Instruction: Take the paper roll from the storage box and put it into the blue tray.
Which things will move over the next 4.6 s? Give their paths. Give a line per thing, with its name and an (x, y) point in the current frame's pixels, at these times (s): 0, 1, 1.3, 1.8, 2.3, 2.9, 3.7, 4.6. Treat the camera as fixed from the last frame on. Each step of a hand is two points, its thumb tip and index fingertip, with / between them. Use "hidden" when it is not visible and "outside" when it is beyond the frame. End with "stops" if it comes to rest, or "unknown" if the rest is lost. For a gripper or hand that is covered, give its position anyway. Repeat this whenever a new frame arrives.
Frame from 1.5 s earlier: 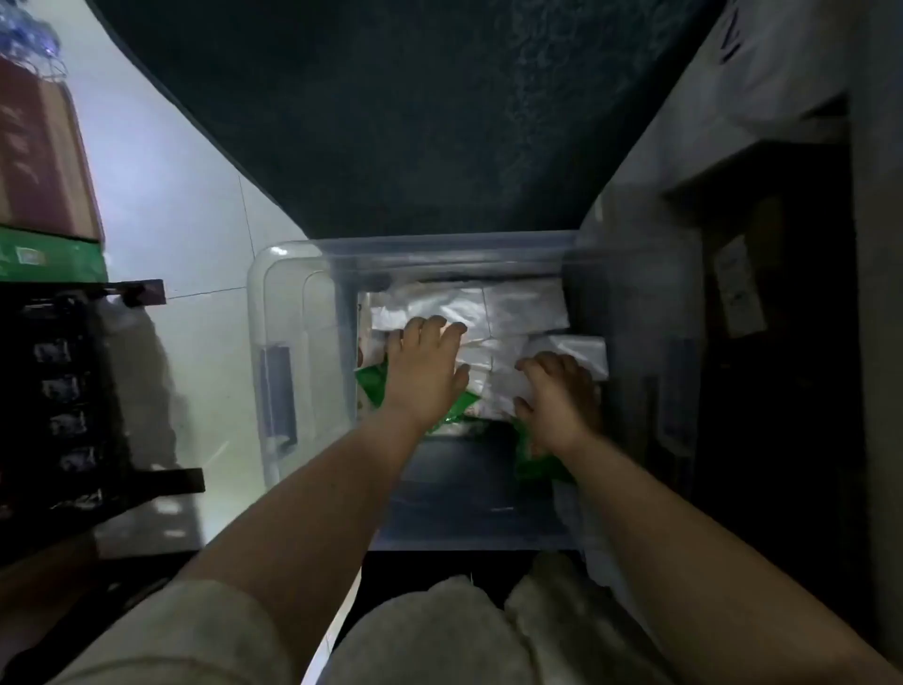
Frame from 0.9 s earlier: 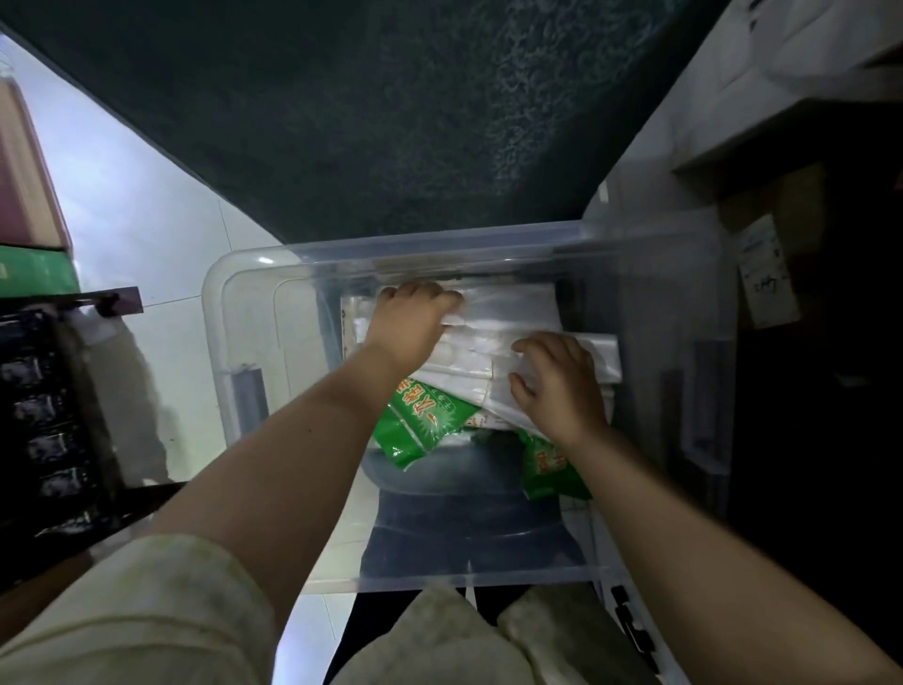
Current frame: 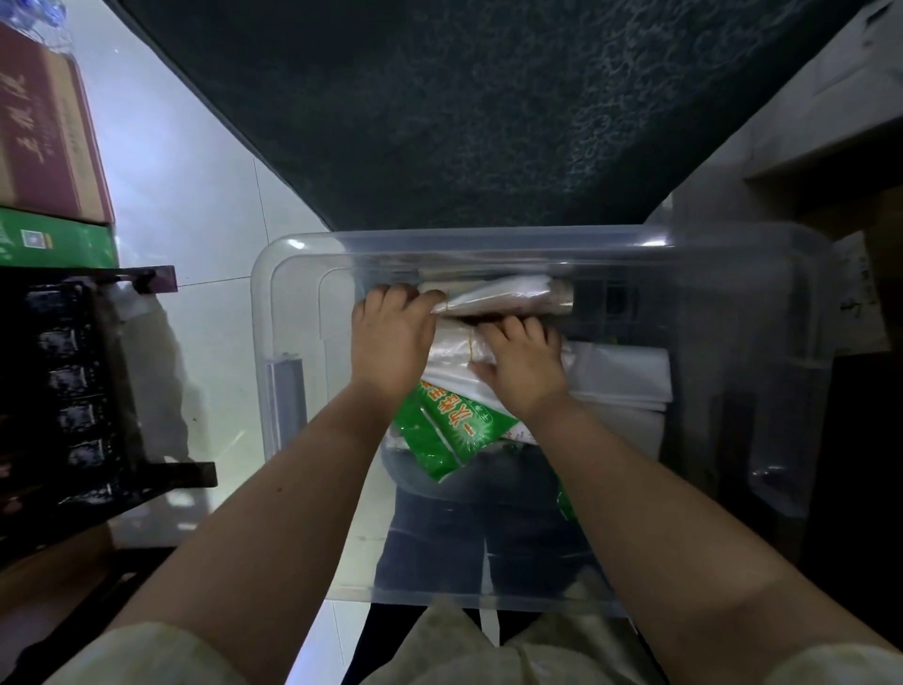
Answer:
short folded bundle of white plastic bags: (468, 298) outside hidden hidden hidden hidden hidden hidden
short banded bundle of white plastic bags: (470, 343) outside hidden hidden hidden hidden hidden hidden
left hand: (423, 318)/(431, 296) outside unknown
right hand: (475, 361)/(484, 328) outside unknown

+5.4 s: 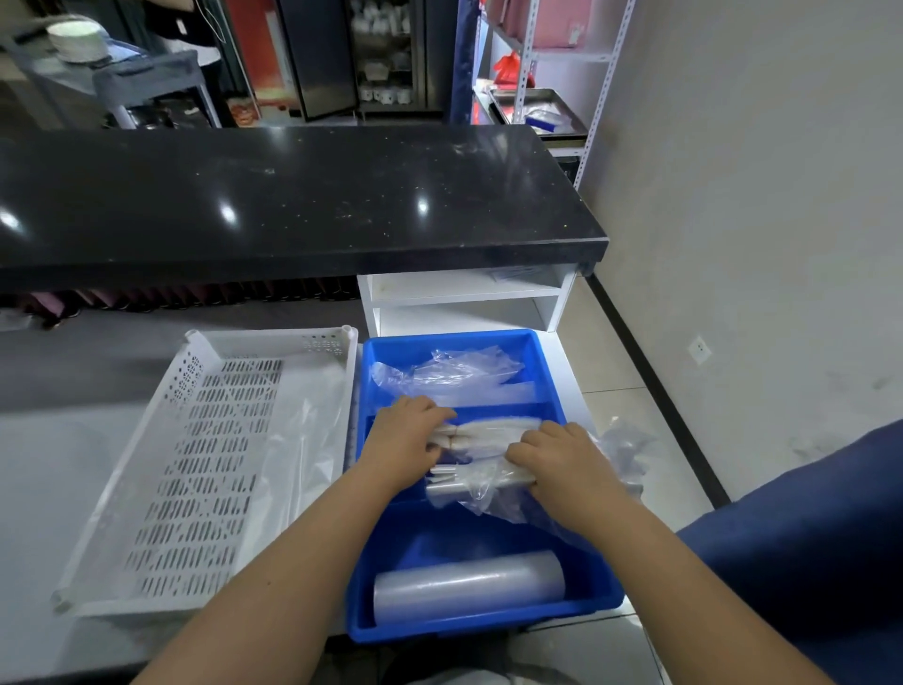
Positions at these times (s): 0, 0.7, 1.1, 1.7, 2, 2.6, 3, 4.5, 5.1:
short banded bundle of white plastic bags: (473, 445) (440, 479) (440, 479) (440, 479) (440, 479) (440, 479) (440, 479) (440, 479) hidden
crumpled bunch of clear plastic bags: (515, 480) (448, 445) (450, 442) (461, 448) (465, 394) (456, 450) (458, 448) (466, 448) (494, 425)
left hand: (443, 448)/(453, 424) (423, 461)/(424, 431) (415, 454)/(419, 441) (418, 405)/(409, 397) (419, 373)/(420, 375) (440, 461)/(431, 458) (412, 439)/(406, 410) (450, 447)/(449, 424) (355, 441)/(351, 415)
right hand: (544, 486)/(518, 469) (454, 443)/(446, 430) (459, 457)/(451, 433) (505, 448)/(488, 441) (524, 405)/(505, 396) (472, 474)/(462, 450) (496, 470)/(481, 441) (493, 458)/(490, 437) (390, 445)/(375, 417)

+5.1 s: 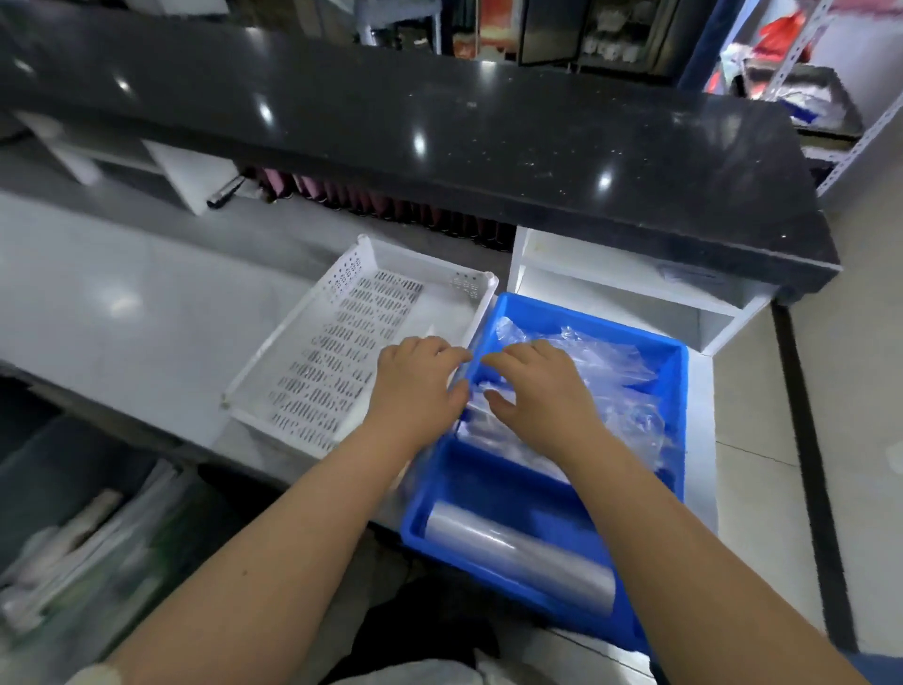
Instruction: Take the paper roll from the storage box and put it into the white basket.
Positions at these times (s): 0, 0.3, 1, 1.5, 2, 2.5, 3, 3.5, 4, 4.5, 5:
long banded bundle of white plastic bags: hidden hidden (113, 527) (113, 527) (113, 527) (102, 525) (51, 509) outside outside (103, 247) (312, 306)
long banded bundle of white plastic bags: hidden hidden (113, 542) (113, 542) (113, 542) (108, 546) (56, 547) outside outside (47, 285) (151, 215)
left hand: (462, 378)/(466, 354) (286, 411)/(284, 385) outside outside (85, 566)/(87, 552) (105, 560)/(104, 545) (45, 557)/(51, 548) outside outside (59, 286)/(66, 273) (163, 208)/(161, 204)
right hand: (491, 395)/(487, 364) (337, 412)/(327, 383) outside (30, 526)/(21, 518) (107, 534)/(101, 521) (105, 529)/(100, 522) (59, 507)/(61, 503) outside outside (180, 257)/(185, 254) (346, 300)/(354, 295)

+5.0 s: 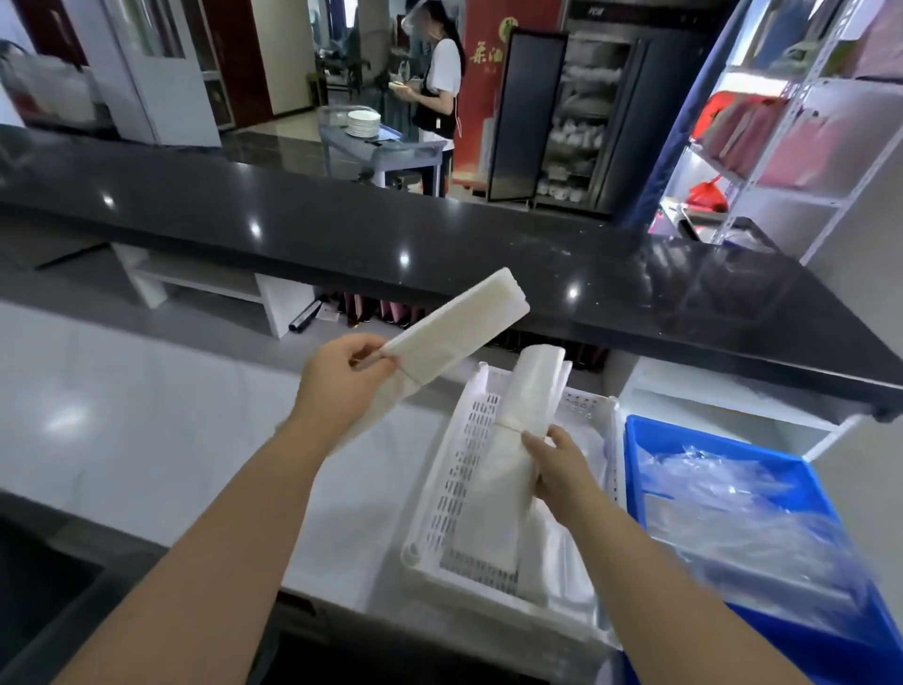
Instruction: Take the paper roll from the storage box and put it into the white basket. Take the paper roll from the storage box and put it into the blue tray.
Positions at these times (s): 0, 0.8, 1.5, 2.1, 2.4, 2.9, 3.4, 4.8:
long banded bundle of white plastic bags: (516, 445) (449, 490) hidden hidden hidden hidden hidden hidden
long banded bundle of white plastic bags: (405, 367) (509, 427) (487, 463) stops
white roll with printed label: outside outside outside outside outside outside outside (24, 663)
left hand: (395, 357)/(397, 354) (499, 411)/(499, 416) (387, 455)/(388, 438) outside outside outside outside outside
right hand: (524, 434)/(524, 428) (526, 420)/(528, 412) (436, 447)/(440, 417) (88, 679)/(68, 644) outside outside outside (53, 679)/outside

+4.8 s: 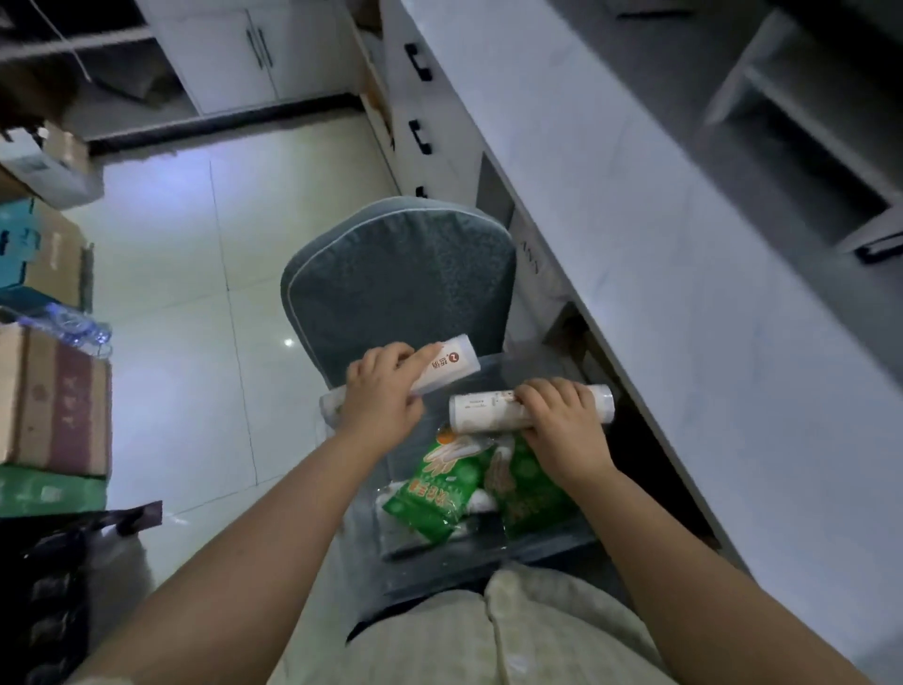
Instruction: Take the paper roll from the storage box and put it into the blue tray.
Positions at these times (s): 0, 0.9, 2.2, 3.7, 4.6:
white roll with red logo: (404, 380) outside outside outside outside
white roll with printed label: (531, 408) outside outside outside hidden
left hand: (412, 398)/(430, 344) outside outside outside outside
right hand: (536, 435)/(522, 395) outside outside outside unknown

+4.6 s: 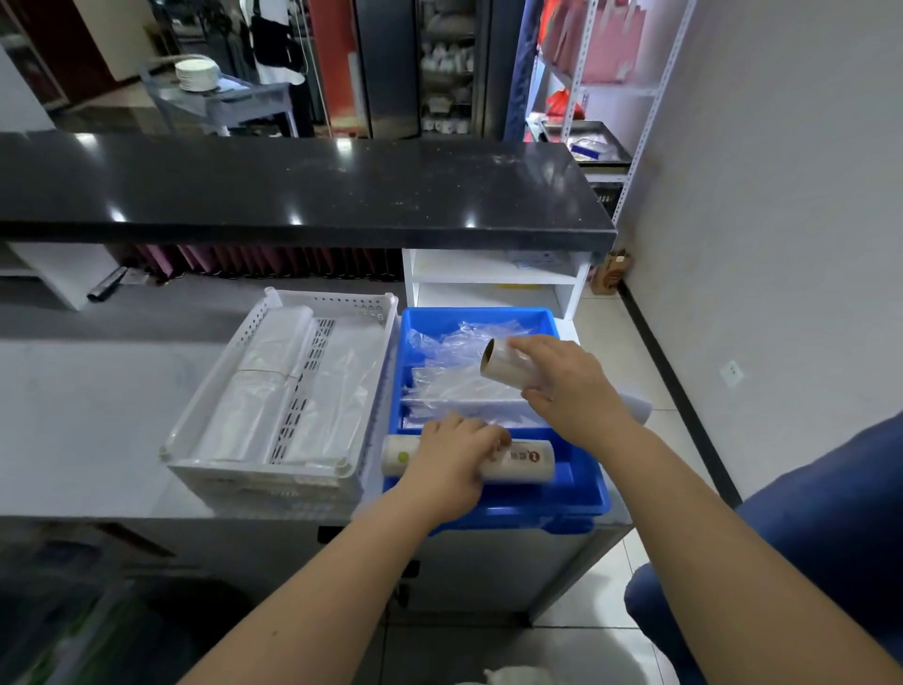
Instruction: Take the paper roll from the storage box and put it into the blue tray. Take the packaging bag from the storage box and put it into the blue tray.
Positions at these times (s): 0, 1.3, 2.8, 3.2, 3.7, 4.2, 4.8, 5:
white roll with red logo: (470, 459) (423, 496) hidden hidden hidden hidden hidden hidden
clear plastic film roll: (562, 386) (478, 460) hidden hidden hidden hidden hidden hidden
green disposable glove packet: hidden hidden (65, 659) (65, 659) (65, 659) (84, 657) outside outside
left hand: (476, 469)/(504, 438) (364, 421)/(369, 388) outside outside outside outside outside outside
right hand: (528, 388)/(513, 341) (433, 477)/(410, 432) outside outside (34, 659)/(34, 647) (64, 665)/(63, 632) outside/(26, 669) outside

